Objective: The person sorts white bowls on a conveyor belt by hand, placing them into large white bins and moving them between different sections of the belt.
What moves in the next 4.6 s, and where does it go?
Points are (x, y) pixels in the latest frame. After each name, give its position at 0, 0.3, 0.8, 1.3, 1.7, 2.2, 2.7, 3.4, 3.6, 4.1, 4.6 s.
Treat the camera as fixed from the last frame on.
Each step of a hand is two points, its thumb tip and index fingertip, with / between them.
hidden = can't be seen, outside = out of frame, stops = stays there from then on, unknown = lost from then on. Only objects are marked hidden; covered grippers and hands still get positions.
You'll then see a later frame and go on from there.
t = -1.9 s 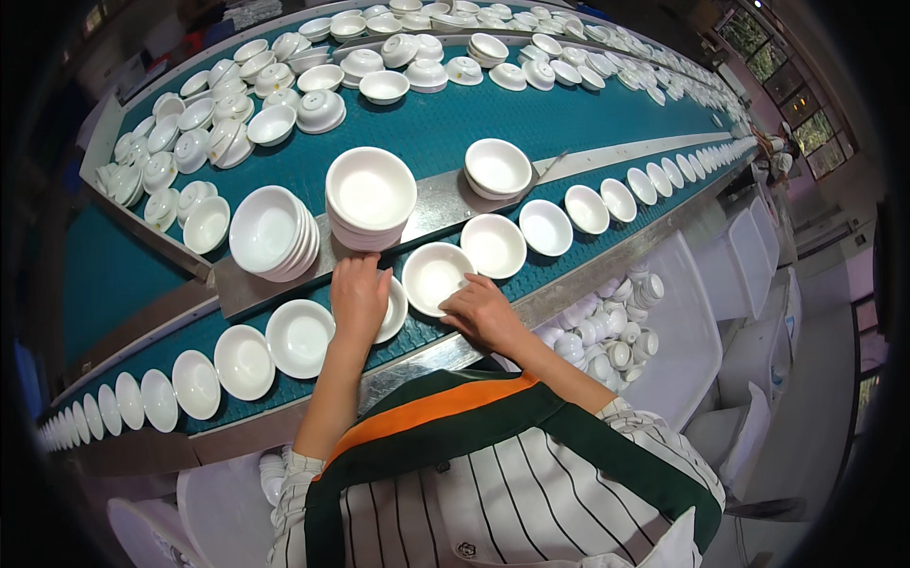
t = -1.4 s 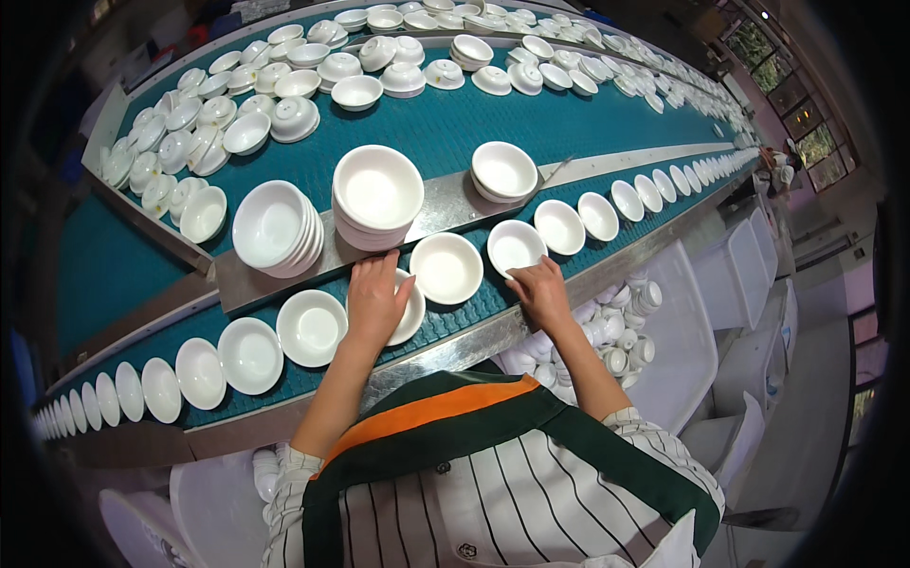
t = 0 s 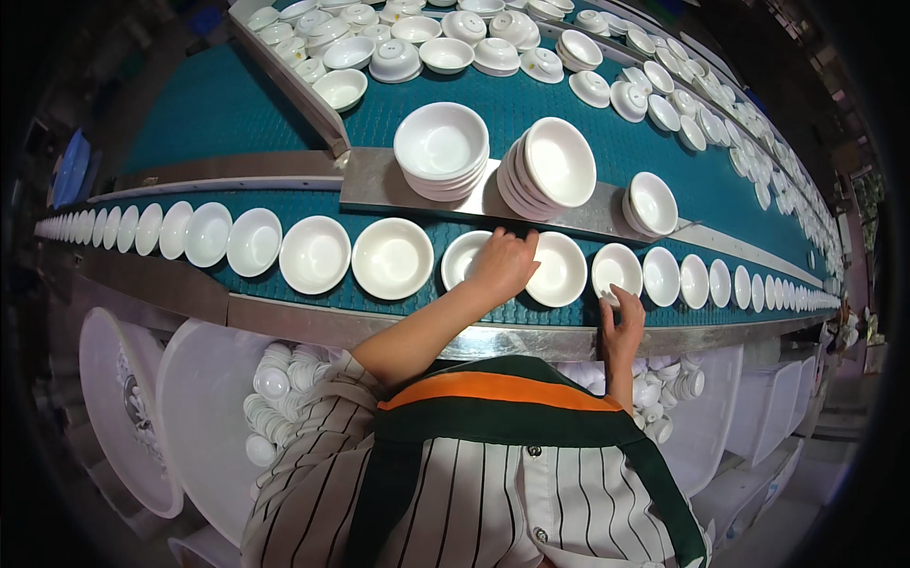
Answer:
left hand: (530, 265)/(530, 239) (554, 254)/(560, 229) (566, 263)/(572, 238) (617, 274)/(612, 249) (623, 262)/(628, 240) (635, 270)/(639, 250) (677, 291)/(677, 268) (704, 286)/(704, 265) (701, 279)/(707, 259) (730, 288)/(726, 270) (742, 290)/(743, 271)
right hand: (607, 303)/(615, 287) (636, 297)/(645, 286) (662, 296)/(668, 288) (691, 298)/(698, 289) (694, 300)/(701, 296) (719, 302)/(724, 298) (738, 305)/(743, 302) (751, 305)/(758, 299) (751, 305)/(756, 298) (758, 302)/(761, 297) (772, 298)/(772, 295)

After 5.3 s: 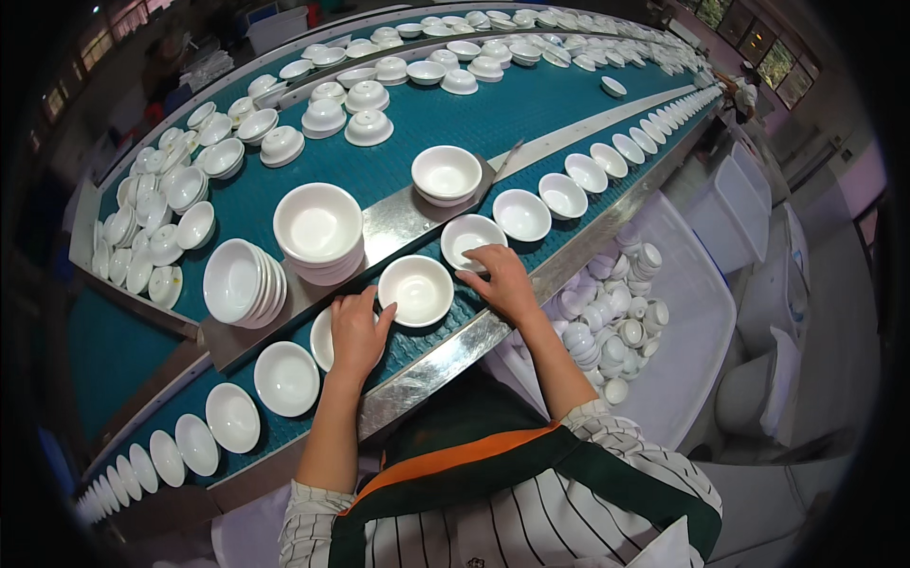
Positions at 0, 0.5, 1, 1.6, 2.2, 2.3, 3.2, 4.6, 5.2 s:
left hand: (388, 310)/(372, 290) (402, 281)/(393, 259) (433, 267)/(427, 244) (478, 244)/(474, 220) (516, 222)/(512, 202) (523, 215)/(518, 195) (570, 186)/(557, 171) (599, 161)/(589, 150) (617, 153)/(611, 140)
right hand: (468, 269)/(472, 254) (515, 234)/(516, 231) (549, 212)/(549, 205) (575, 195)/(576, 187) (596, 181)/(597, 172) (596, 181)/(597, 174) (614, 171)/(612, 167) (640, 150)/(638, 148) (649, 140)/(647, 141)

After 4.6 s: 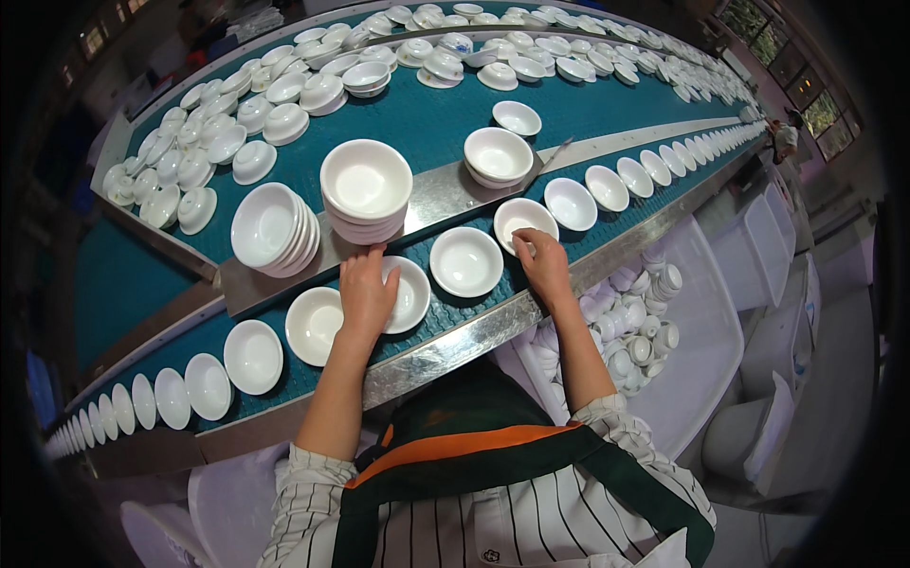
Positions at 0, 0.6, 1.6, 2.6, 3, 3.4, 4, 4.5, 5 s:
left hand: (397, 271)/(384, 250) (451, 251)/(446, 228) (526, 222)/(514, 202) (566, 199)/(559, 181) (591, 194)/(585, 175) (613, 179)/(607, 166) (653, 170)/(648, 159) (666, 168)/(663, 162) (698, 178)/(696, 173)
right hand: (517, 240)/(517, 235) (557, 216)/(557, 215) (618, 190)/(618, 183) (643, 181)/(643, 177) (658, 173)/(658, 169) (667, 170)/(665, 166) (680, 163)/(679, 158) (690, 158)/(689, 154) (704, 150)/(699, 147)

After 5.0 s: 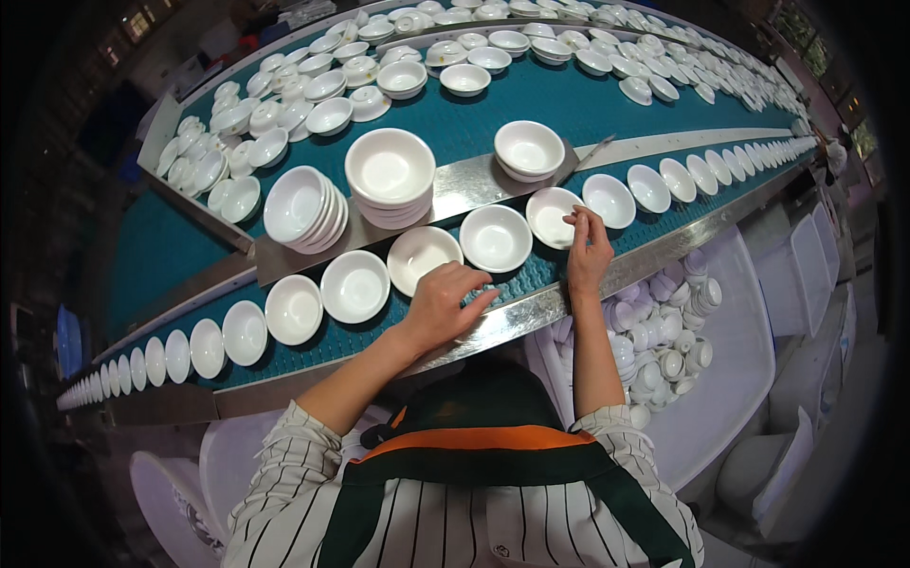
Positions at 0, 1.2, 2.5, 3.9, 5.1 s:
short stack of white bowls: (528, 152) (528, 152) (611, 140) (677, 361) (540, 356)
tall stack of white bowls: (391, 177) (391, 177) (391, 177) (671, 384) (538, 357)
left hand: (490, 296)/(486, 286) (629, 274)/(623, 274) (565, 176)/(557, 170) (656, 393)/(646, 383) (551, 365)/(544, 343)
right hand: (581, 215)/(575, 208) (647, 200)/(637, 197) (633, 133)/(612, 117) (674, 364)/(649, 367) (530, 357)/(513, 356)

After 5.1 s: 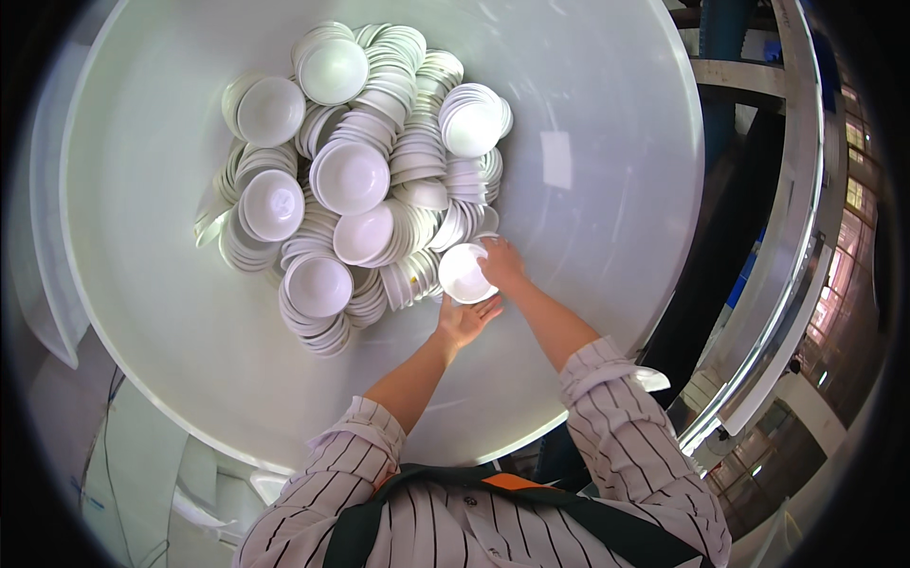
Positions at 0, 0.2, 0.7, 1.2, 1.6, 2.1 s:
left hand: (453, 283)/(481, 285) (440, 272)/(459, 286) (364, 288)/(370, 285) (602, 509)/(613, 500) (579, 495)/(587, 490) (566, 507)/(580, 503)
right hand: (474, 260)/(482, 239) (466, 256)/(484, 233) (419, 399)/(414, 379) (583, 509)/(593, 501) (542, 530)/(551, 532) (527, 527)/(535, 526)

